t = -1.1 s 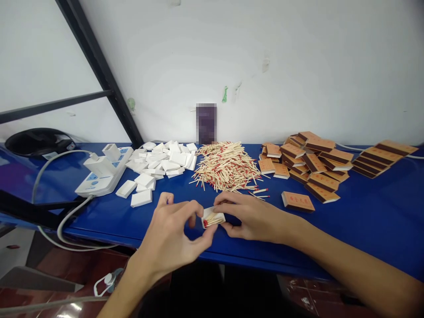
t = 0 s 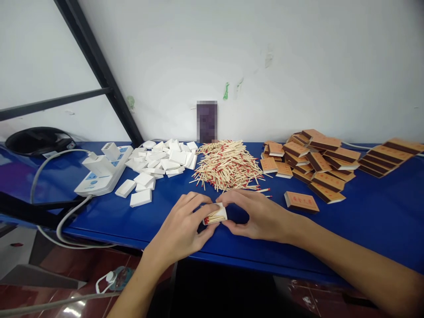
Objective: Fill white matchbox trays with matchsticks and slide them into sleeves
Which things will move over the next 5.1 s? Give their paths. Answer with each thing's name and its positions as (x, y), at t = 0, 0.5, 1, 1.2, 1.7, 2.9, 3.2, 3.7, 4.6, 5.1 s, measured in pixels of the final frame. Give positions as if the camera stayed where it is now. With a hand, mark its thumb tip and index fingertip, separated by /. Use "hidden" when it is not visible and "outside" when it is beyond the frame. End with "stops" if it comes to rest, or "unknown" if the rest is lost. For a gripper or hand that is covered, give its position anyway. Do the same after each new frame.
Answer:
white matchbox tray: (215, 215) (215, 219) (213, 210) (216, 212) (220, 225) (221, 228) stops
left hand: (215, 221)/(223, 209) (219, 226)/(225, 217) (215, 217)/(217, 213) (218, 222)/(217, 219) (224, 237)/(222, 225) (203, 210)/(216, 206) (193, 202)/(210, 197) (222, 240)/(229, 215) (229, 252)/(230, 212) (226, 246)/(228, 210)
right hand: (228, 219)/(219, 209) (228, 224)/(219, 209) (225, 218)/(217, 206) (229, 213)/(225, 202) (245, 195)/(249, 199) (235, 202)/(226, 205) (238, 201)/(230, 205) (237, 207)/(235, 211) (238, 204)/(233, 208) (240, 201)/(231, 203)

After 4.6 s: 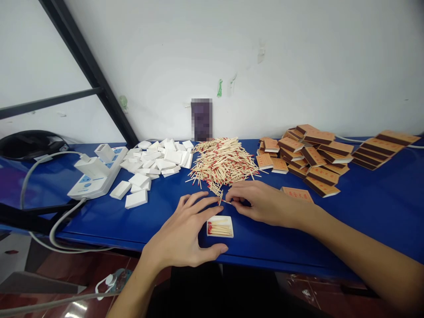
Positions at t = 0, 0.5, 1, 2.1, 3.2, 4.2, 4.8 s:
small bunch of matchsticks: (224, 200) (226, 202) (225, 203) (226, 206) (223, 206) (221, 206) (221, 212)
left hand: (226, 250)/(227, 210) (223, 245)/(225, 208) (223, 245)/(225, 207) (223, 246)/(228, 213) (220, 233)/(214, 213) (222, 235)/(218, 207) (223, 238)/(222, 205)
right hand: (234, 202)/(230, 206) (237, 199)/(228, 201) (236, 198)/(227, 200) (255, 191)/(258, 196) (232, 206)/(232, 206) (228, 206)/(230, 209) (247, 185)/(242, 186)

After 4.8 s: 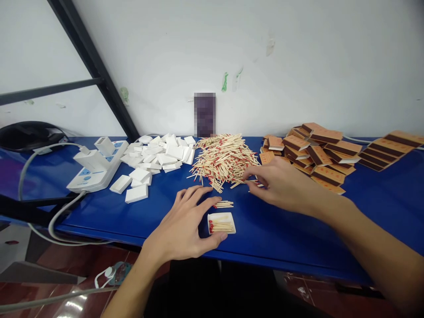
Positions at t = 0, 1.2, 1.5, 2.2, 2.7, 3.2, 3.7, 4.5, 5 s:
left hand: (224, 236)/(224, 202) (224, 236)/(226, 210) (224, 237)/(226, 210) (224, 237)/(227, 212) (222, 236)/(226, 213) (221, 238)/(226, 212) (223, 240)/(229, 206) (212, 207)/(209, 208) (204, 198)/(202, 208)
right hand: (250, 183)/(244, 183) (243, 197)/(240, 200) (245, 194)/(237, 200) (252, 203)/(247, 209) (240, 201)/(236, 204) (223, 195)/(220, 197) (255, 187)/(250, 189) (252, 197)/(252, 200) (242, 188)/(233, 194)

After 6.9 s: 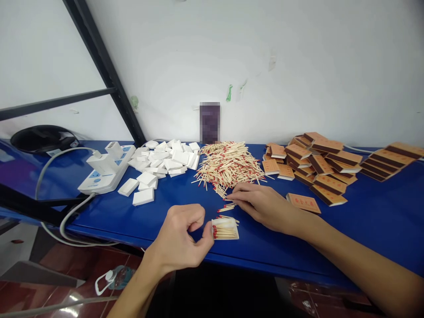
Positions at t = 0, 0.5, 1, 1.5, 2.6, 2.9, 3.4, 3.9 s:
left hand: (208, 221)/(191, 231) (220, 233)/(217, 219) (222, 251)/(222, 222) (211, 246)/(219, 228) (215, 242)/(220, 223) stops
right hand: (236, 201)/(225, 202) (231, 206)/(227, 207) (236, 208)/(229, 209) (229, 215)/(225, 212) (240, 214)/(234, 212) stops

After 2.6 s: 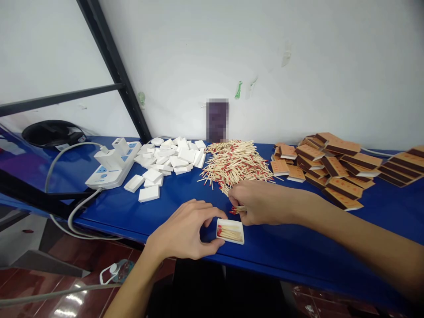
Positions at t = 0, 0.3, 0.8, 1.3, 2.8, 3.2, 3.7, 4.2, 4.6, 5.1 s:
small bunch of matchsticks: (238, 209) (240, 210) (239, 210) (239, 209) (241, 196) (231, 226) stops
red-tipped matchstick: hidden hidden hidden hidden (236, 206) (236, 206) (236, 206) (236, 206) (245, 210) (236, 211)
left hand: (221, 242)/(227, 223) (222, 243)/(227, 224) (222, 243)/(226, 225) (223, 243)/(226, 225) (223, 241)/(227, 220) (226, 240)/(212, 228) (228, 241)/(224, 222) (227, 240)/(222, 216) (228, 239)/(224, 218) (228, 243)/(231, 216)
right hand: (248, 215)/(241, 212) (250, 214)/(241, 213) (251, 214)/(240, 213) (249, 213)/(240, 214) (247, 203)/(242, 202) (242, 228)/(240, 235) (231, 225)/(233, 231) (247, 205)/(236, 204) (248, 209)/(245, 212) (238, 211)/(235, 216)

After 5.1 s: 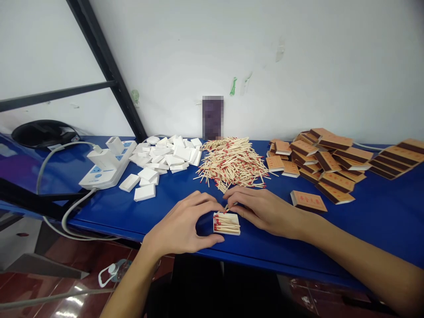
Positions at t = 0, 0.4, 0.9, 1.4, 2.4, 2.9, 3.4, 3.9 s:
red-tipped matchstick: (231, 208) (232, 209) (231, 204) (223, 216) hidden hidden hidden hidden
left hand: (223, 240)/(226, 213) (221, 231)/(228, 217) (221, 233)/(221, 210) (224, 230)/(216, 219) (224, 234)/(218, 219) (222, 235)/(221, 210) (224, 233)/(230, 216) (224, 235)/(219, 210)
right hand: (233, 208)/(231, 213) (234, 208)/(227, 210) (238, 206)/(233, 209) (226, 220)/(223, 226) (237, 204)/(231, 206) (238, 202)/(238, 206) (235, 207)/(230, 209) (228, 214)/(221, 216)

